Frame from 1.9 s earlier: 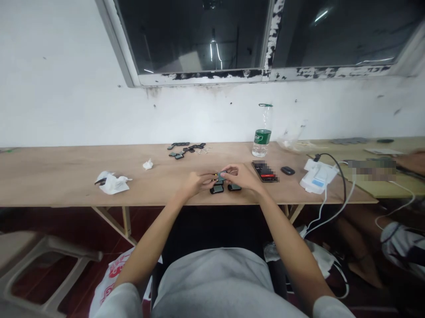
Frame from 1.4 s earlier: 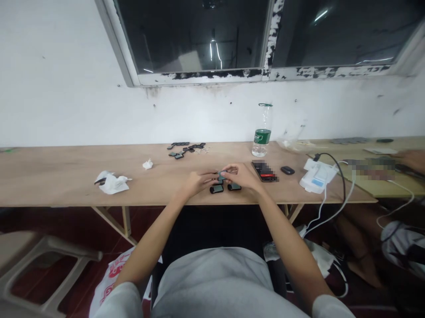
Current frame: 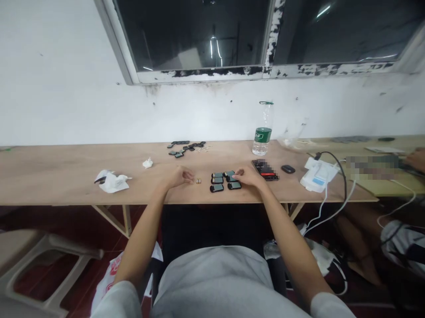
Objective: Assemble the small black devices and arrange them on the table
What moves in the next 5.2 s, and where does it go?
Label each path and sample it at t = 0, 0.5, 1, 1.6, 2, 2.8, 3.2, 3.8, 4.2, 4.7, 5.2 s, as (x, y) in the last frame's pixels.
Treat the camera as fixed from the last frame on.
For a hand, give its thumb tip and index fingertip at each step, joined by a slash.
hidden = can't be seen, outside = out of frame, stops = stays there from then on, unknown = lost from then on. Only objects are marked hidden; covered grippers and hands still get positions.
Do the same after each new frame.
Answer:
left hand: (195, 183)/(193, 179) (194, 182)/(193, 178) (197, 184)/(197, 180) (197, 175)/(195, 178) (204, 175)/(205, 174) (211, 179)/(214, 176) (211, 178)/(214, 175) (201, 173)/(200, 175) (198, 191)/(197, 190) (185, 188)/(188, 186) (191, 184)/(194, 181)
right hand: (232, 177)/(235, 178) (225, 175)/(221, 177) (221, 180)/(222, 184) (221, 179)/(217, 176) (219, 173)/(215, 171) (219, 171)/(217, 170) (219, 172)/(217, 171) (221, 174)/(219, 174) (220, 177)/(218, 177) (217, 179)/(216, 183) (232, 174)/(225, 173)

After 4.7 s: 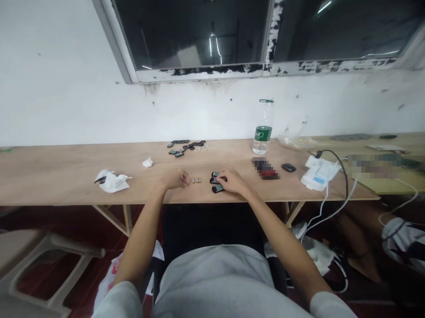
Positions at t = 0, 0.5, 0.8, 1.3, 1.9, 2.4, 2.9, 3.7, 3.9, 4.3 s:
small black device with grey screen: hidden (230, 172) (230, 172) (238, 171) (229, 168) (219, 174) (220, 174) (231, 167) (234, 170) (231, 173)
left hand: (185, 187)/(188, 186) (191, 183)/(194, 180) (194, 184)/(196, 179) (187, 181)/(194, 178) (197, 172)/(196, 173) (214, 177)/(216, 174) (213, 179)/(217, 175) (198, 167)/(200, 166) (192, 169)/(193, 167) (187, 185)/(190, 180)
right hand: (217, 178)/(216, 182) (233, 172)/(225, 172) (234, 174)/(226, 173) (239, 174)/(238, 169) (230, 169)/(228, 167) (219, 174)/(216, 171) (219, 173)/(217, 170) (231, 166)/(233, 164) (237, 168)/(238, 166) (234, 169)/(235, 170)

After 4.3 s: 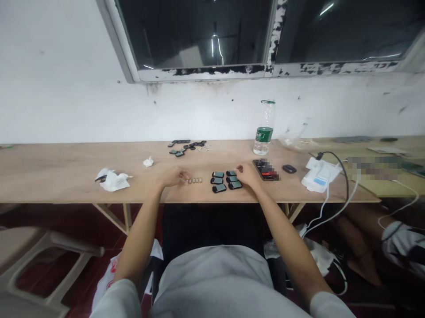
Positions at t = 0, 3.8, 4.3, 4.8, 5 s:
small black device with grey screen: (218, 175) (218, 175) (219, 174) (220, 168) (230, 163)
right hand: (235, 169)/(235, 170) (224, 176)/(219, 174) (223, 176)/(219, 174) (223, 171)/(222, 167) (233, 164)/(233, 161)

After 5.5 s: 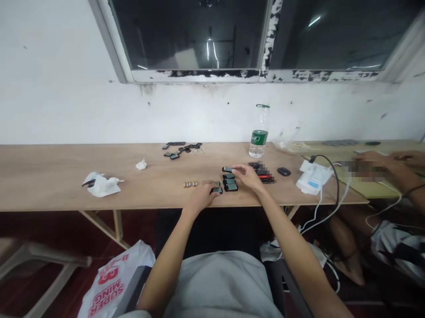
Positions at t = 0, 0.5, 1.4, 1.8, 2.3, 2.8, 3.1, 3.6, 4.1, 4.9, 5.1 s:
small black device with grey screen: (228, 177) (228, 177) (228, 177) hidden hidden hidden hidden hidden (229, 177) (224, 169) (217, 172)
small black device with grey screen: (228, 170) (226, 171) (231, 167) (220, 170) (219, 172) (218, 172) (214, 172) (214, 177) (214, 177) (214, 177) hidden
small metallic button battery: hidden hidden (227, 167) (213, 170) (207, 172) (202, 173) (199, 173) (183, 184) (185, 185) hidden hidden
left hand: (219, 192)/(221, 189) (223, 191)/(224, 186) (225, 178)/(218, 176) (213, 173)/(214, 171) (212, 177)/(215, 173) (211, 179)/(214, 175) (200, 174)/(202, 172) (182, 188)/(185, 182) (185, 188)/(186, 182) (201, 176)/(202, 171) (219, 174)/(218, 165)
right hand: (231, 170)/(231, 168) (229, 170)/(229, 169) (233, 169)/(235, 164) (220, 170)/(220, 167) (219, 173)/(219, 170) (217, 173)/(219, 169) (215, 172)/(216, 169) (216, 175)/(214, 172) (233, 178)/(229, 173) (229, 172)/(227, 166) (225, 177)/(219, 170)

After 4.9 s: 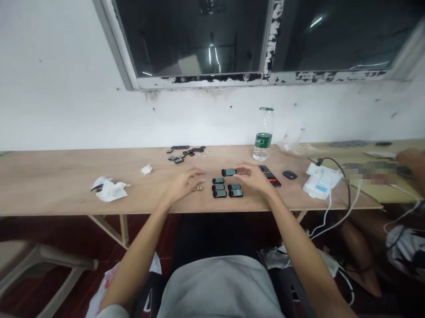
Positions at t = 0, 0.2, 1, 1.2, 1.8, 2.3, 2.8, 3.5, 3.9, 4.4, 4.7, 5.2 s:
small black device with grey screen: (228, 172) (222, 176) (219, 176) (220, 175) (222, 178) (221, 178) (219, 177) (220, 178) (219, 178) (219, 176) (219, 176) (232, 172)
left hand: (206, 180)/(207, 174) (224, 178)/(223, 169) (226, 177)/(221, 169) (224, 176)/(216, 173) (223, 175)/(216, 177) (221, 175)/(216, 178) (218, 173)/(213, 177) (221, 174)/(214, 178) (221, 174)/(214, 177) (221, 173)/(216, 174) (223, 177)/(216, 174) (212, 174)/(211, 170)
right hand: (234, 175)/(231, 170) (230, 181)/(224, 174) (228, 179)/(221, 169) (228, 179)/(221, 169) (226, 185)/(221, 172) (223, 186)/(219, 174) (223, 185)/(219, 172) (221, 186)/(217, 173) (221, 186)/(217, 173) (221, 184)/(218, 171) (222, 184)/(218, 173) (234, 174)/(235, 173)

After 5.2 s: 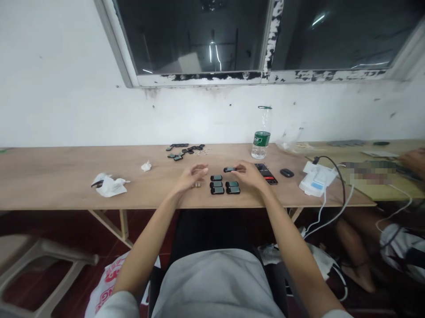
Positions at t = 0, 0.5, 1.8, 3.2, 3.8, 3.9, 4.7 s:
small black device with grey screen: (233, 190) (233, 190) (232, 190) (228, 182) (221, 180) (222, 181) (231, 182)
left hand: (209, 170)/(208, 167) (199, 176)/(197, 174) (180, 190)/(182, 186) (216, 188)/(217, 181) (216, 179)/(216, 176) (219, 181)/(216, 173) (213, 178)/(209, 174)
right hand: (231, 172)/(232, 170) (233, 178)/(233, 176) (236, 195)/(237, 195) (230, 179)/(224, 173) (220, 175)/(218, 172) (220, 177)/(217, 173) (231, 180)/(231, 179)

